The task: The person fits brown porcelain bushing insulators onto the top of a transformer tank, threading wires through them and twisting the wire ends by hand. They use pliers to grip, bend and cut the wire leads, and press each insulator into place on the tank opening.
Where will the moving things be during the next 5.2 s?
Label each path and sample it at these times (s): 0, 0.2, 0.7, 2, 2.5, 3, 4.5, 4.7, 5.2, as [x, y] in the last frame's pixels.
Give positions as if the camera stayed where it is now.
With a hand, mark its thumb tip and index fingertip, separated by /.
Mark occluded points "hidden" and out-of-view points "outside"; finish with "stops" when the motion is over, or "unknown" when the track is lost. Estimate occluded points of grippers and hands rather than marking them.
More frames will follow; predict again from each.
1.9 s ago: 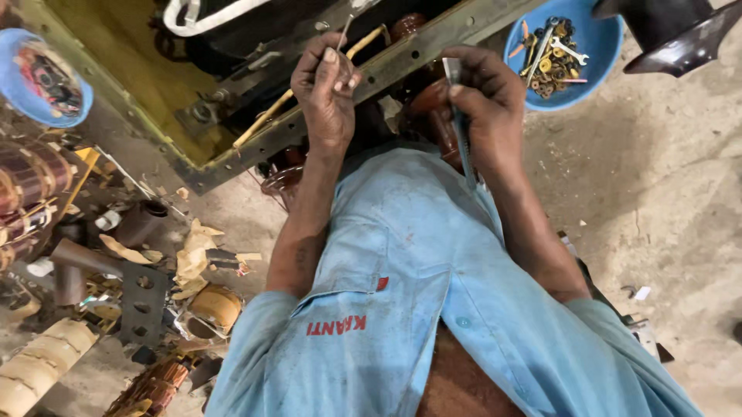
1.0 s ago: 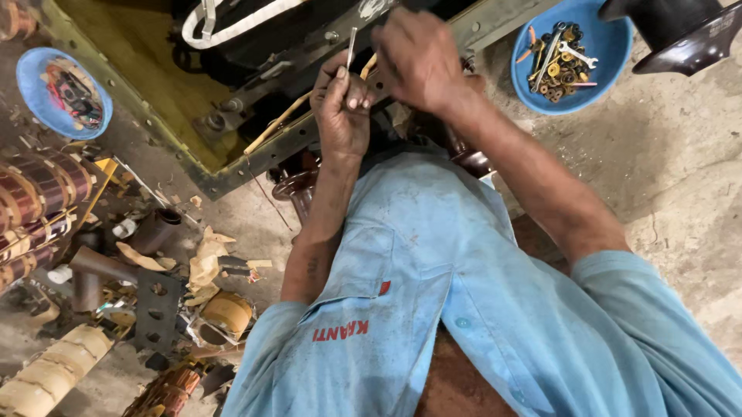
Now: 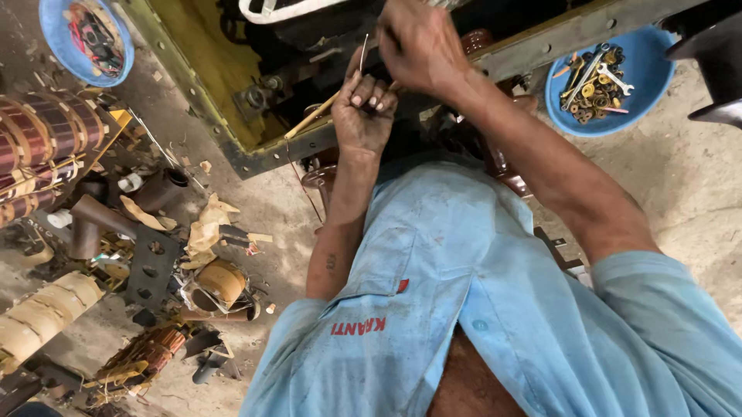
blue utility knife: hidden hidden hidden [707, 152] [468, 131] [524, 157] [335, 208] [329, 204] [338, 292]
yellow-sleeved wire lead: [363, 60] [359, 60] [362, 65] [418, 87] [414, 91] [403, 101] hidden hidden hidden
yellow-sleeved wire lead: [308, 119] [308, 119] [308, 119] [308, 119] [308, 119] hidden [295, 129] [299, 128] [292, 122]
left hand: [354, 70]/[360, 47] [353, 71]/[359, 47] [357, 73]/[362, 53] [439, 124]/[433, 122] [437, 127]/[436, 128] [431, 157]/[430, 140] [337, 155]/[330, 153] [336, 166]/[329, 165] [334, 176]/[329, 174]
right hand: [376, 45]/[380, 37] [378, 51]/[381, 42] [386, 53]/[387, 46] outside/[708, 78] [474, 121]/[477, 109] [507, 101]/[506, 101] [345, 169]/[338, 170] [343, 174]/[340, 169] [378, 304]/[367, 295]

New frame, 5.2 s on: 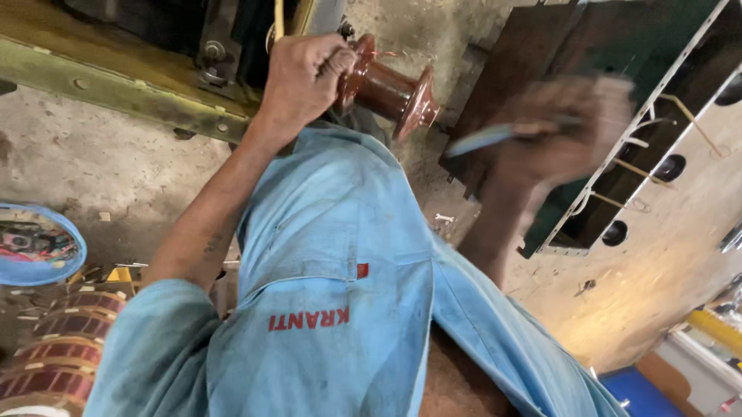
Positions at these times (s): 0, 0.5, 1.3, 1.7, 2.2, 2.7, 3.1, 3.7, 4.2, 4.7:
blue utility knife: [504, 133] [381, 71] [374, 54] [370, 46] hidden hidden hidden hidden [350, 132] [446, 193]
yellow-sleeved wire lead: [278, 21] [289, 8] [287, 4] [287, 10] [279, 11] [278, 19] [281, 21] [287, 7] outside [290, 26]
left hand: [364, 57]/[356, 64] [345, 46]/[356, 43] [334, 58]/[347, 54] [323, 52]/[338, 43] [267, 9]/outside [251, 11]/outside [254, 16]/outside [275, 25]/[295, 10] [323, 70]/[315, 67] [344, 104]/[337, 100]
right hand: [572, 82]/[543, 97] [373, 76]/[383, 62] [371, 57]/[377, 45] [359, 55]/[364, 53] [295, 24]/[300, 22] [307, 4]/outside outside/[315, 7] [330, 7]/[335, 16] [338, 59]/[328, 82] [506, 120]/[489, 130]

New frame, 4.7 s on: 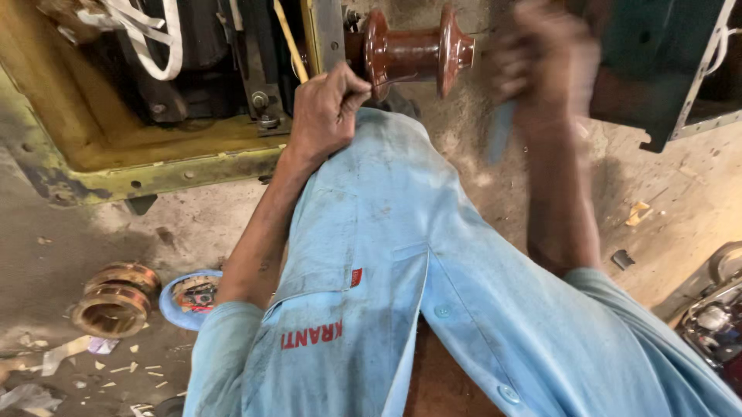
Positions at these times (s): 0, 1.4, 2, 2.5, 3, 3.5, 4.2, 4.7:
blue utility knife: [503, 122] [436, 66] [400, 61] [375, 89] [387, 78] [370, 61] [393, 54] [484, 115]
yellow-sleeved wire lead: [292, 46] [293, 66] [294, 61] [296, 78] [294, 74] [289, 65] [291, 61] [300, 73]
left hand: [369, 87]/[361, 87] [360, 88]/[359, 86] [360, 85]/[362, 82] [347, 115]/[352, 119] [325, 114]/[334, 120] [323, 97]/[330, 105] [350, 83]/[350, 79] [358, 68]/[363, 59]
right hand: [538, 11]/[523, 33] [409, 67]/[409, 67] [388, 75]/[390, 71] [380, 87]/[377, 81] [336, 137]/[333, 102] [325, 117]/[333, 83] [345, 108]/[360, 93] [483, 64]/[478, 73]

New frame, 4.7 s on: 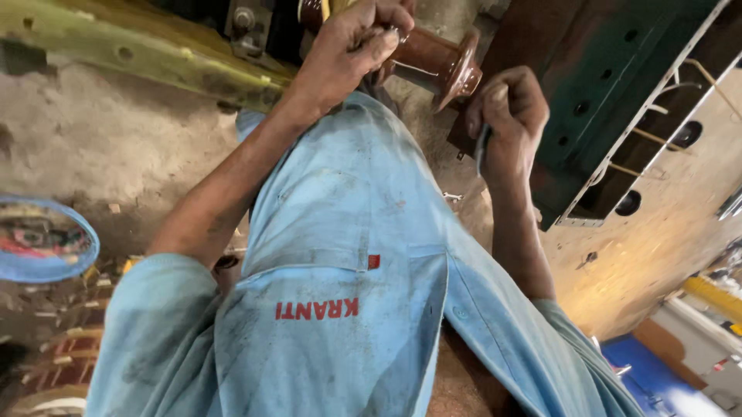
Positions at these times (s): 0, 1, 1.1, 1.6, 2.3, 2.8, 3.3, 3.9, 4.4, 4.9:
blue utility knife: [482, 139] [387, 119] [382, 118] [412, 97] [416, 80] [440, 84] [428, 102] [429, 77] [432, 88] [440, 106]
yellow-sleeved wire lead: [326, 12] [341, 128] [335, 126] [336, 94] [353, 133] [353, 127] [348, 119] [347, 115] [349, 105] [348, 103]
left hand: [386, 41]/[395, 35] [323, 120]/[334, 113] [323, 117]/[333, 111] [323, 110]/[335, 92] [329, 112]/[338, 103] [329, 111]/[340, 99] [336, 98]/[335, 96] [334, 97]/[336, 87] [338, 82]/[340, 75] [340, 79]/[330, 80]
right hand: [505, 92]/[491, 100] [369, 125]/[377, 108] [366, 127]/[372, 115] [347, 118]/[345, 116] [362, 128]/[352, 122] [385, 134]/[378, 133] [392, 139]/[382, 136] [367, 138]/[357, 125] [380, 139]/[375, 131] [394, 134]/[384, 134]

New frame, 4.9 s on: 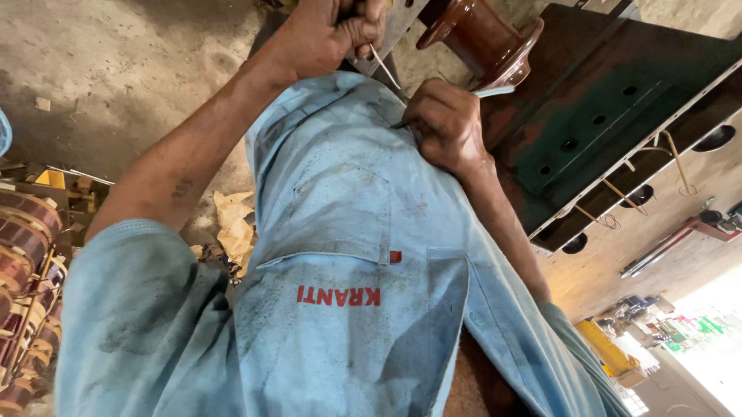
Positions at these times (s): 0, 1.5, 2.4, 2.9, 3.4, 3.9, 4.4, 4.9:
blue utility knife: [478, 94] [368, 79] [344, 65] [358, 63] [445, 87] [449, 77] [459, 77] outside
yellow-sleeved wire lead: [381, 63] [319, 62] [312, 60] [318, 58] [442, 30] outside outside outside
left hand: [380, 35]/[371, 31] [334, 14]/[336, 6] outside outside outside outside outside outside
right hand: [420, 111]/[414, 105] [352, 92]/[374, 79] [333, 87]/[345, 77] [344, 82]/[363, 70] [459, 61]/[463, 61] [490, 32]/[474, 33] [508, 9]/[490, 15] outside

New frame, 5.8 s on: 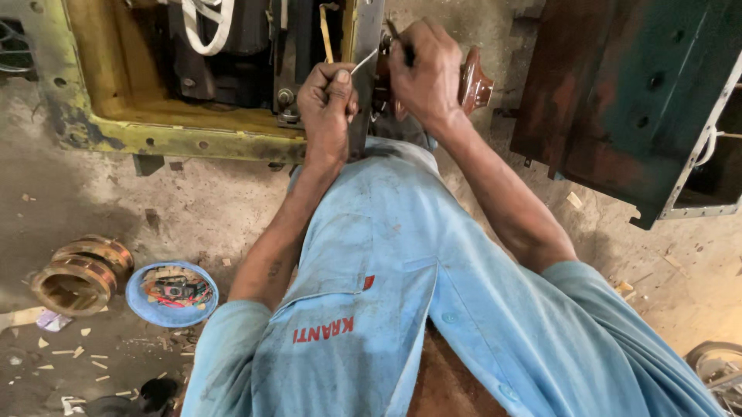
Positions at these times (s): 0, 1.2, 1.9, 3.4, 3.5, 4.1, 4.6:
blue utility knife: [402, 46] [541, 116] outside hidden hidden outside hidden
yellow-sleeved wire lead: [327, 37] [328, 43] hidden hidden hidden [331, 14] [331, 14]
left hand: [346, 71]/[354, 73] [309, 61]/[306, 98] outside/[366, 3] unknown
right hand: [383, 57]/[393, 58] [563, 75]/[559, 79] outside unknown

